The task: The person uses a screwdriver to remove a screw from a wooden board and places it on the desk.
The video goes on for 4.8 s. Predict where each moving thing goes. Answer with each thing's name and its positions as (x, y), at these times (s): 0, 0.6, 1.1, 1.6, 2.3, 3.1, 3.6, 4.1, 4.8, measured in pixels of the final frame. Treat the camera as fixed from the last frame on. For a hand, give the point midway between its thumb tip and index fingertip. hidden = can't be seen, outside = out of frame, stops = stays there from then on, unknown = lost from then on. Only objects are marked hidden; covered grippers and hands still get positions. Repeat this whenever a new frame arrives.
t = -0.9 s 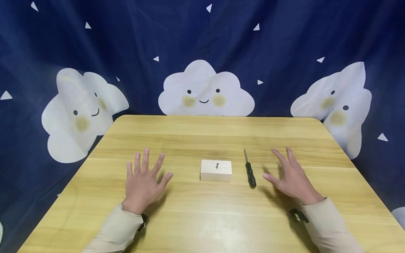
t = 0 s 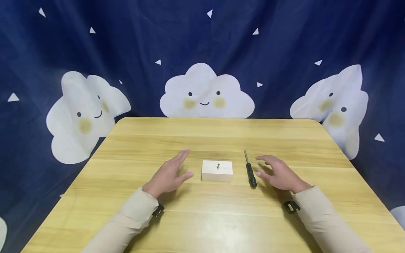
black-handled screwdriver: (249, 169) (249, 170) (249, 170) (250, 172) (250, 166) (253, 150) (255, 149) (256, 145) (248, 143)
left hand: (189, 162) (205, 169) (208, 173) (206, 175) (206, 175) (207, 174) stops
right hand: (255, 166) (252, 174) (249, 180) (250, 182) (249, 171) (255, 150) (262, 140) (266, 133) (257, 130)

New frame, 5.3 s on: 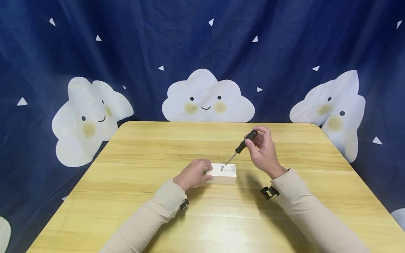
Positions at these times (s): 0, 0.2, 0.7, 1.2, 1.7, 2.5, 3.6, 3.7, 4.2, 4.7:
black-handled screwdriver: (241, 147) (239, 148) (236, 149) (232, 150) (232, 149) stops
right hand: (250, 134) (247, 135) (241, 137) (233, 138) (231, 138) (229, 139) (228, 136) (228, 136) stops

